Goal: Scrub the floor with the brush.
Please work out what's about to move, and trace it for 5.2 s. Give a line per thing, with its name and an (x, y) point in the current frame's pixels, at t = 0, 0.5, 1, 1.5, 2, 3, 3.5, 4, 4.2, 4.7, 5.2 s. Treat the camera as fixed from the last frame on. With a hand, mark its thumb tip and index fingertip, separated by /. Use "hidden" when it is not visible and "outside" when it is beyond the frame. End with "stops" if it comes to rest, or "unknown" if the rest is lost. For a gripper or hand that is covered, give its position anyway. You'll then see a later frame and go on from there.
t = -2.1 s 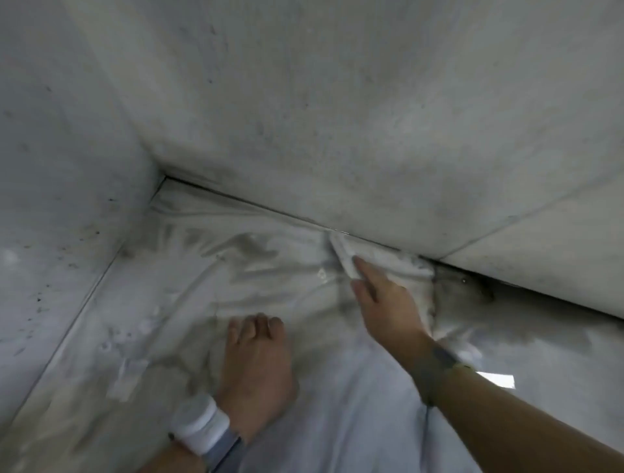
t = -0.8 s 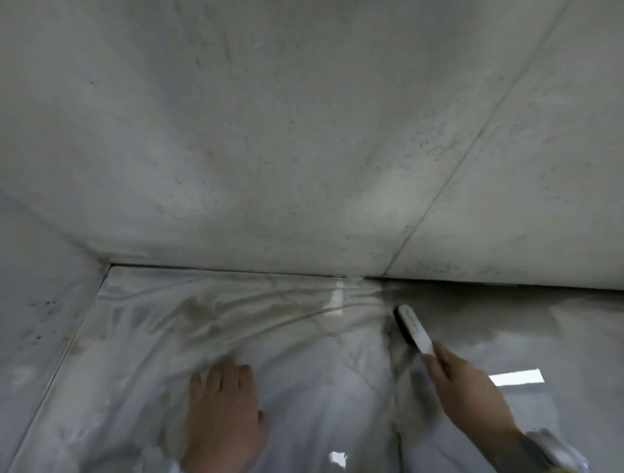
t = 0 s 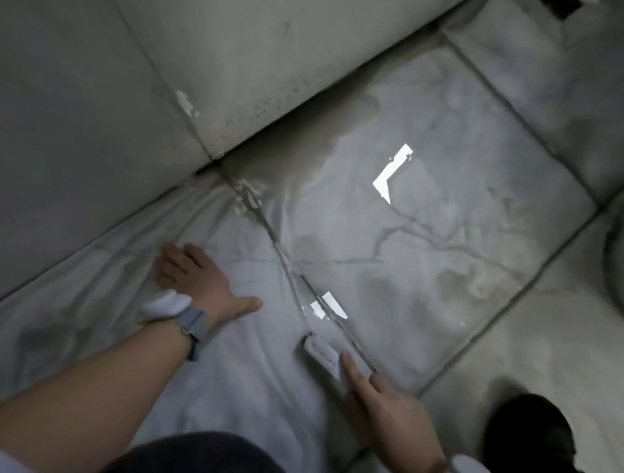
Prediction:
white scrub brush with black bristles: (332, 365) (351, 357) (396, 367) (390, 414) (405, 432) (532, 314) (425, 332) (355, 349) (493, 283) (445, 277) (364, 293)
left hand: (266, 301)/(182, 244) (267, 303)/(184, 245) (287, 318)/(221, 244) (286, 323)/(223, 245) (288, 321)/(223, 245) stops
right hand: (349, 407)/(346, 352) (361, 387)/(368, 347) (409, 394)/(411, 356) (413, 449)/(410, 402) (437, 472)/(426, 417) (526, 337)/(541, 315) (433, 363)/(438, 326) (376, 386)/(366, 344) (485, 303)/(497, 284) (445, 306)/(455, 279) (372, 325)/(371, 291)

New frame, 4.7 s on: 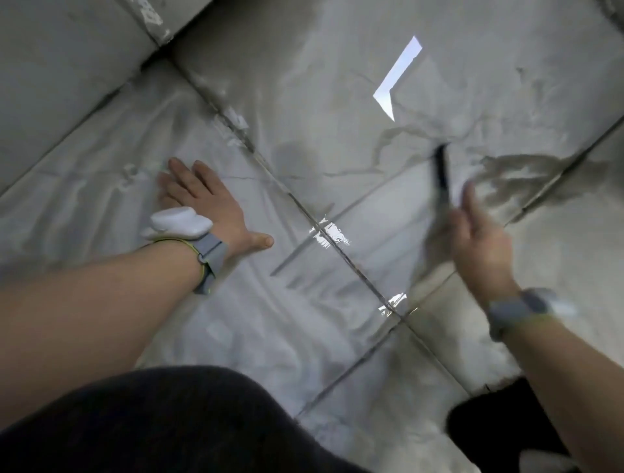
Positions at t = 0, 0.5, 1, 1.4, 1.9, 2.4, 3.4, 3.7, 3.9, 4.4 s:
white scrub brush with black bristles: (452, 185) (359, 209) (320, 216) (306, 209) (371, 147) (377, 124) (457, 246) (416, 299) (384, 335) (402, 324)
right hand: (450, 217)/(464, 187) (368, 242)/(367, 206) (342, 244)/(337, 207) (326, 237)/(323, 199) (368, 180)/(374, 145) (375, 159)/(382, 124) (441, 277)/(460, 248) (408, 335)/(429, 303) (381, 373)/(398, 335) (419, 367)/(417, 320)

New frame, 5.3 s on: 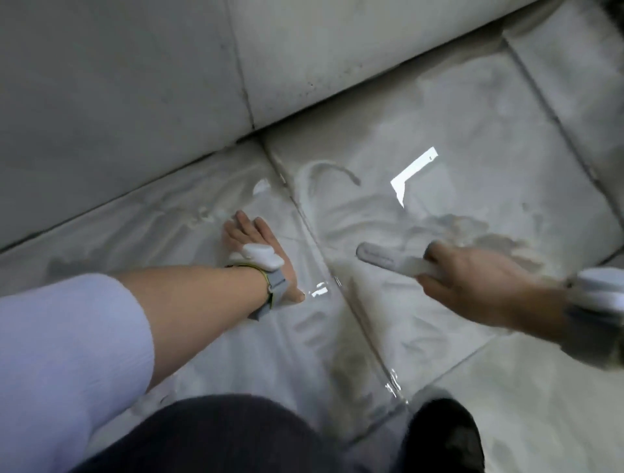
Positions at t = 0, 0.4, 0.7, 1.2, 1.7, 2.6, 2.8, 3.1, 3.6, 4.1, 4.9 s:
white scrub brush with black bristles: (398, 262) (298, 227) (396, 160) (402, 132) (448, 146) (490, 175) (404, 224) (524, 177) (518, 211) (510, 204) (460, 166)
left hand: (304, 293)/(251, 218) (304, 275)/(252, 216) (313, 285)/(250, 217) (312, 284)/(250, 215) (310, 285)/(249, 214) (314, 284)/(251, 212) stops
right hand: (420, 271)/(437, 267) (312, 265)/(302, 219) (395, 187)/(396, 153) (399, 157)/(398, 127) (441, 174)/(446, 144) (487, 198)/(495, 172) (417, 249)/(409, 217) (518, 198)/(526, 178) (518, 233)/(524, 210) (513, 226)/(523, 202) (453, 195)/(458, 166)

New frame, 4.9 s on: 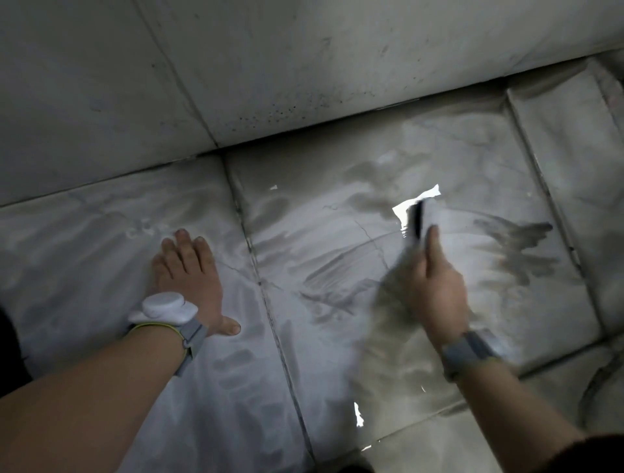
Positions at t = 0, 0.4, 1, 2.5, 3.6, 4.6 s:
white scrub brush with black bristles: (425, 228) (492, 216) (474, 187) (291, 245) (234, 246) (256, 233)
left hand: (248, 321)/(192, 233) (248, 322)/(192, 235) (247, 320)/(191, 236) (245, 321)/(191, 237) (245, 320)/(174, 249) (247, 320)/(174, 251)
right hand: (412, 258)/(424, 227) (481, 232)/(501, 214) (457, 206)/(473, 185) (317, 275)/(309, 235) (257, 275)/(245, 239) (283, 247)/(262, 213)

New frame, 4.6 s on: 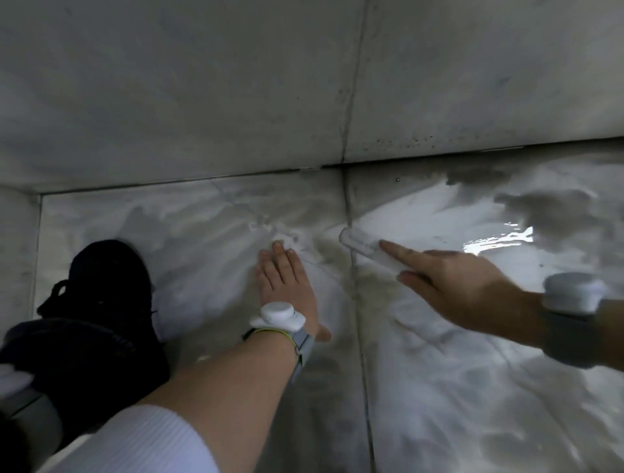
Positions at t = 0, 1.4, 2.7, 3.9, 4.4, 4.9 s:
white scrub brush with black bristles: (376, 252) (367, 173) (353, 189) (502, 185) (443, 202) (329, 225)
left hand: (335, 330)/(284, 249) (332, 322)/(284, 253) (324, 313)/(281, 250) (335, 329)/(284, 247) (336, 330)/(284, 249) (321, 306)/(277, 251)
right hand: (403, 272)/(385, 234) (399, 191)/(388, 170) (368, 215)/(374, 184) (486, 208)/(497, 193) (458, 233)/(465, 208) (344, 250)/(344, 218)

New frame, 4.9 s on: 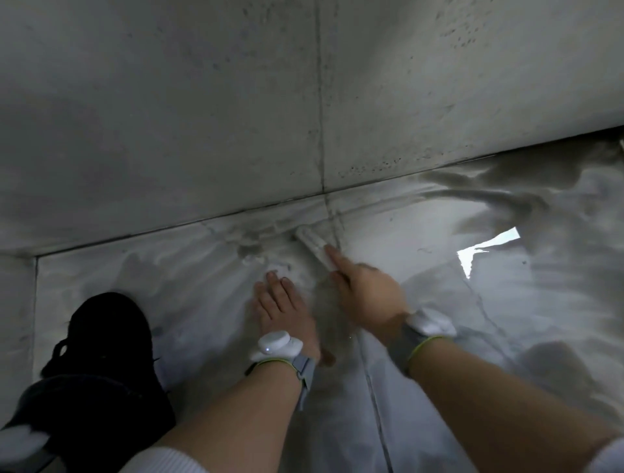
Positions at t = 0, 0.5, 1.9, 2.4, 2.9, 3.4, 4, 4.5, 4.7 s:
white scrub brush with black bristles: (320, 250) (321, 222) (345, 344) (501, 219) (540, 221) (464, 303) (530, 358) outside outside
left hand: (323, 329)/(274, 280) (292, 377)/(264, 341) (286, 370)/(263, 333) (290, 351)/(264, 351) (450, 265)/(426, 243) (430, 250)/(422, 242) (527, 311)/(485, 223) (540, 318)/(470, 233) (540, 317)/(466, 235)
right hand: (338, 272)/(333, 242) (331, 253)/(333, 223) (354, 393)/(353, 347) (507, 240)/(515, 221) (553, 212)/(572, 243) (466, 318)/(479, 339) (533, 374)/(532, 401) outside outside

